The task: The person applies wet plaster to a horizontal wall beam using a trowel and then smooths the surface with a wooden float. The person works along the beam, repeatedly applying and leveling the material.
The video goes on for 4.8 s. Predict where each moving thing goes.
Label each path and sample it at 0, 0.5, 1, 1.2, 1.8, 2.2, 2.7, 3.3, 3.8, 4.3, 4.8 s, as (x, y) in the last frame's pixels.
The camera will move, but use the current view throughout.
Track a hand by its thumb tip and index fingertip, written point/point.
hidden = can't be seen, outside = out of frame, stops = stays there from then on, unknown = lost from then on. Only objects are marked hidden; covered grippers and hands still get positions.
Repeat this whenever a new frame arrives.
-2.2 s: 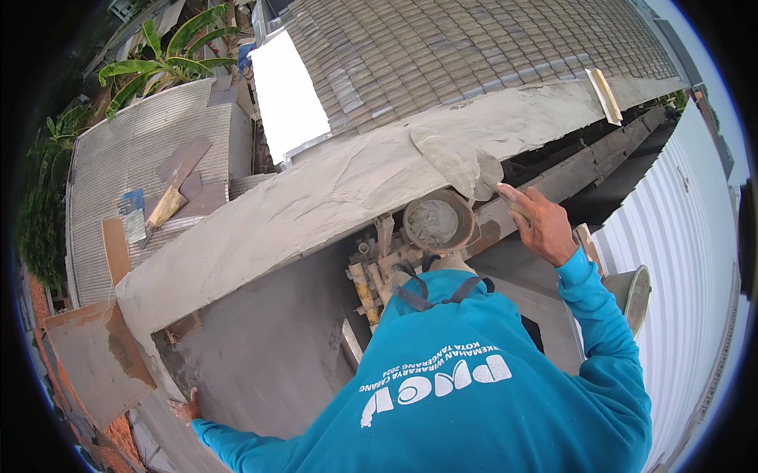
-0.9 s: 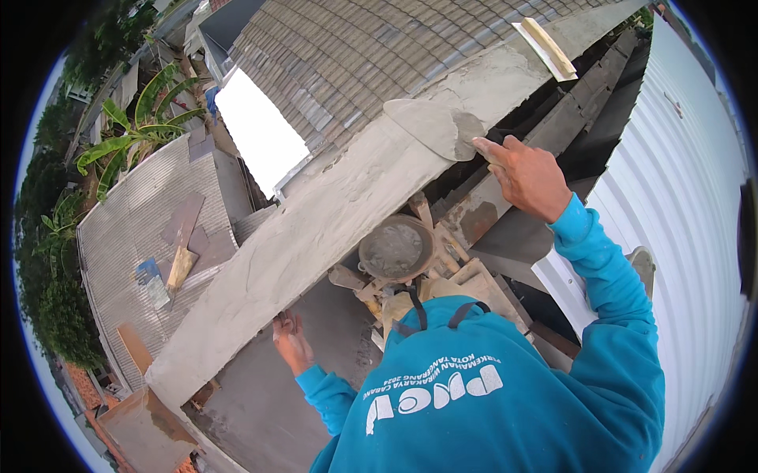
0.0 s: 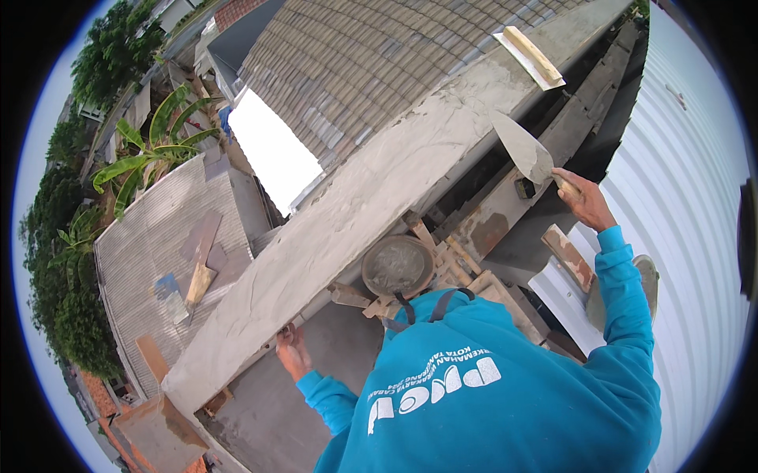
pointed metal trowel with wooden handle: (533, 160) (499, 106) (546, 141) (567, 148) (527, 38) (546, 34) (599, 65) (604, 167) (634, 212) (637, 202) (477, 261)
rectangular float with wooden handle: (529, 57) (529, 57) (529, 57) (529, 57) (523, 60) (535, 53) (566, 79) (579, 171) (616, 223) (613, 226) (614, 230)
left hand: (288, 335)/(282, 323) (285, 333)/(278, 322) (283, 334)/(277, 323) (285, 333)/(279, 322) (286, 337)/(279, 325) (289, 338)/(280, 325) (287, 337)/(280, 325) (279, 331)/(277, 320) (278, 332)/(275, 321) (286, 337)/(277, 327) (371, 308)/(368, 299)
right hand: (559, 192)/(553, 167) (539, 136)/(525, 111) (569, 170)/(564, 150) (584, 182)/(587, 162) (541, 69)/(549, 56) (553, 67)/(557, 58) (592, 110)/(580, 102) (575, 195)/(583, 196) (614, 234)/(623, 236) (619, 230)/(628, 231) (503, 287)/(507, 272)

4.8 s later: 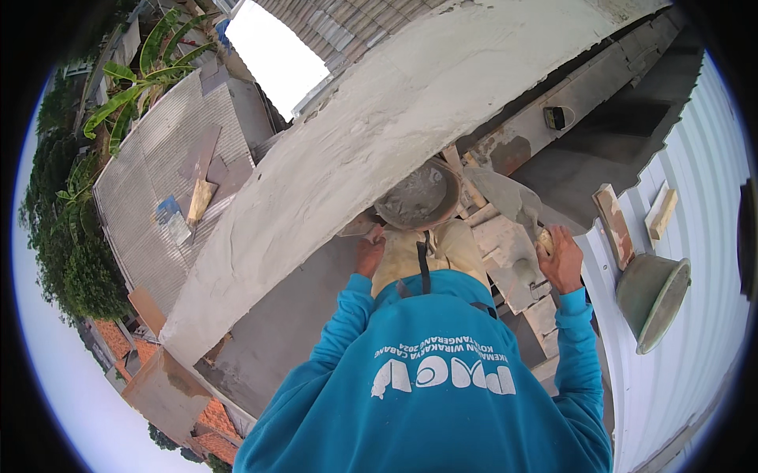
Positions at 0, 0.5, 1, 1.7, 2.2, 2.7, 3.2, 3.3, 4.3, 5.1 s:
pointed metal trowel with wooden handle: (516, 205) (484, 189) (477, 189) (468, 188) (450, 200) (432, 211) (436, 208) (435, 207) (446, 212) (601, 132)
left hand: (380, 238)/(377, 226) (389, 222)/(384, 211) (387, 231)/(381, 219) (388, 231)/(382, 217) (386, 233)/(388, 225) (382, 238)/(383, 227) (357, 251)/(347, 246) (351, 248)/(337, 246) (307, 255)/(303, 233) (315, 252)/(306, 231)
right hand: (541, 243)/(550, 227) (449, 196)/(453, 192) (441, 228)/(443, 221) (465, 206)/(463, 191) (437, 233)/(438, 220) (454, 221)/(454, 205) (465, 230)/(466, 214) (463, 230)/(465, 215) (480, 232)/(483, 215) (645, 179)/(642, 174)

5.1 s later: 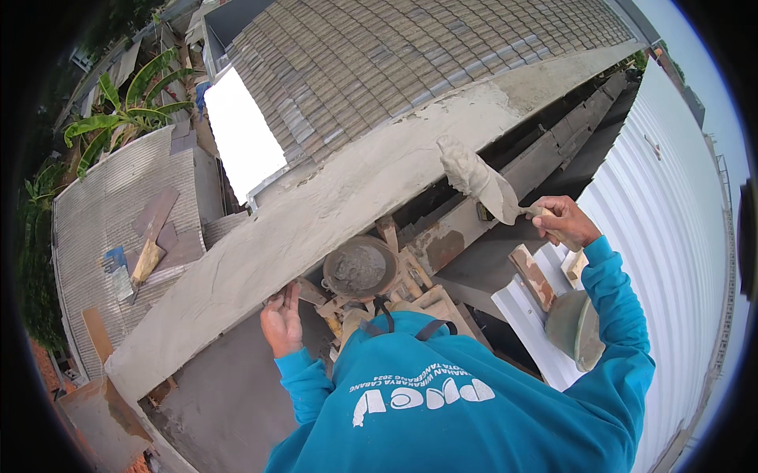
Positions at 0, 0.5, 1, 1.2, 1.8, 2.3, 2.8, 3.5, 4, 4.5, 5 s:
pointed metal trowel with wooden handle: (499, 197) (547, 107) (525, 137) (528, 147) (559, 111) (527, 118) (539, 130) (549, 147) (568, 119) (551, 108) (555, 100)
left hand: (280, 299)/(273, 282) (275, 300)/(268, 283) (274, 300)/(268, 282) (273, 297)/(267, 279) (275, 298)/(269, 283) (276, 297)/(270, 280) (302, 275)/(294, 264) (311, 268)/(305, 261) (291, 295)/(278, 277) (285, 300)/(273, 281) (278, 307)/(267, 289)
right hand: (535, 221)/(534, 220) (550, 141)/(557, 131) (510, 172)/(526, 160) (513, 187)/(528, 172) (561, 144)/(565, 142) (545, 128)/(541, 141) (557, 143)/(553, 151) (577, 156)/(574, 166) (575, 143)/(582, 137) (566, 131)/(570, 123) (565, 116)/(570, 113)

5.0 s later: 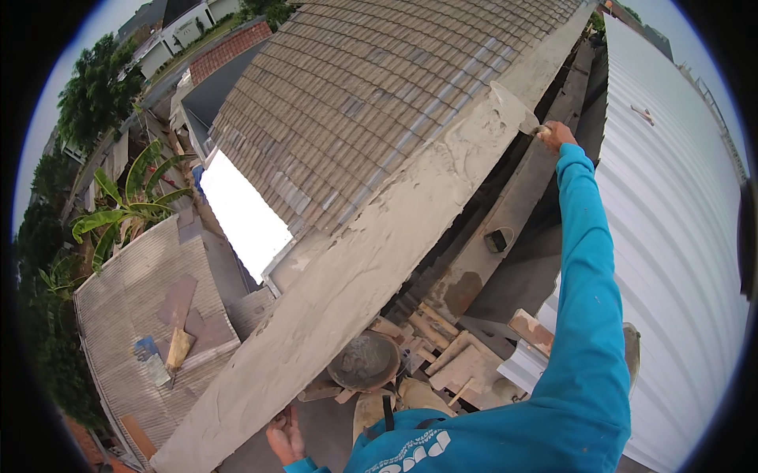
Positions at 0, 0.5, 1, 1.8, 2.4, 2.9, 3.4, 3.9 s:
pointed metal trowel with wooden handle: (522, 118) (538, 125) (526, 156) (513, 115) (480, 173) (446, 206) (501, 156) (521, 108)
right hand: (539, 134)/(544, 128) (553, 135)/(559, 137) (546, 175)/(553, 171) (526, 130)/(532, 127) (510, 187)/(514, 172) (480, 227)/(488, 209) (526, 178)/(531, 168) (543, 124)/(544, 116)

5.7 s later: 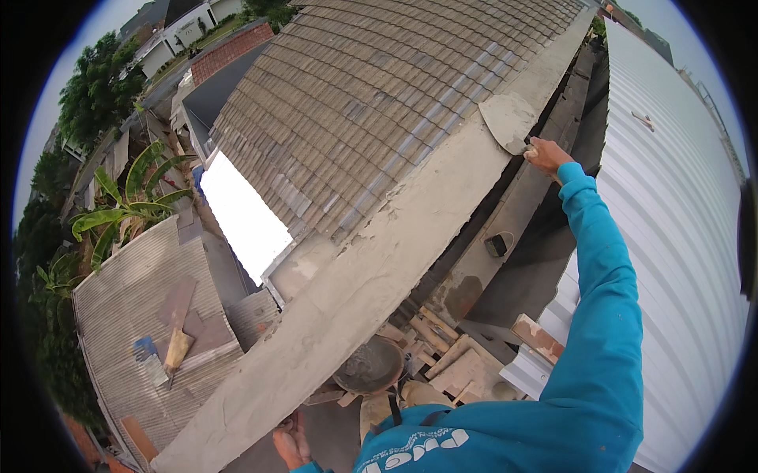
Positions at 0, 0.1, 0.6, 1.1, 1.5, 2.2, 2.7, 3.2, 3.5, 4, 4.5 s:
pointed metal trowel with wooden handle: (509, 135) (504, 143) (507, 160) (533, 111) (534, 136) (474, 197) (429, 250) (438, 179) (483, 131) (472, 126) (469, 192)
right hand: (526, 155)/(532, 148) (526, 166)/(531, 157) (533, 180)/(537, 168) (549, 127)/(553, 119) (550, 152)/(554, 150) (501, 220)/(510, 210) (466, 269)/(477, 253) (469, 191)/(475, 175) (512, 148)/(516, 133) (515, 129)/(503, 119) (492, 212)/(501, 210)

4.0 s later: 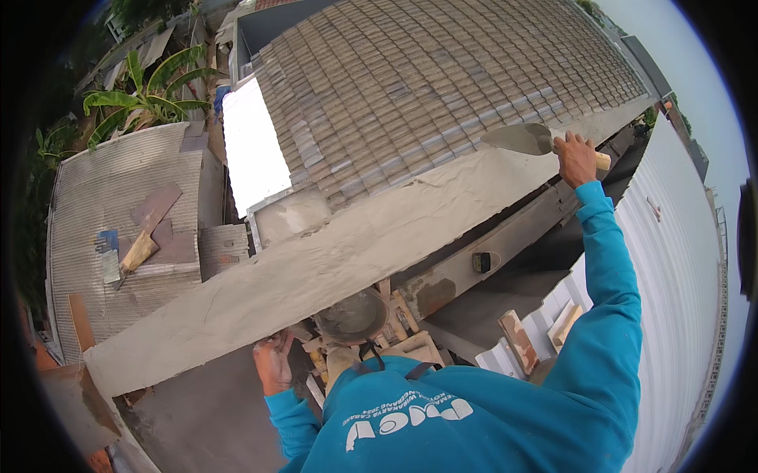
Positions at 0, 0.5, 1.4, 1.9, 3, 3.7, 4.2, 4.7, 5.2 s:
pointed metal trowel with wooden handle: (533, 140) (511, 187) (472, 210) (378, 262) (362, 213) (280, 321) (435, 239) (418, 254) (490, 203)
left hand: (274, 339)/(271, 326) (274, 337)/(269, 320) (275, 330)/(271, 313) (282, 333)/(278, 319) (286, 330)/(287, 322) (288, 333)/(289, 325) (282, 336)/(280, 334) (274, 338)/(270, 317) (269, 339)/(264, 318)
right hand: (563, 156)/(558, 145) (524, 209)/(528, 212) (485, 240)/(496, 233) (400, 296)/(417, 291) (391, 229)/(402, 213) (313, 347)/(320, 333) (459, 276)/(466, 258) (431, 285)/(444, 280) (500, 232)/(509, 224)

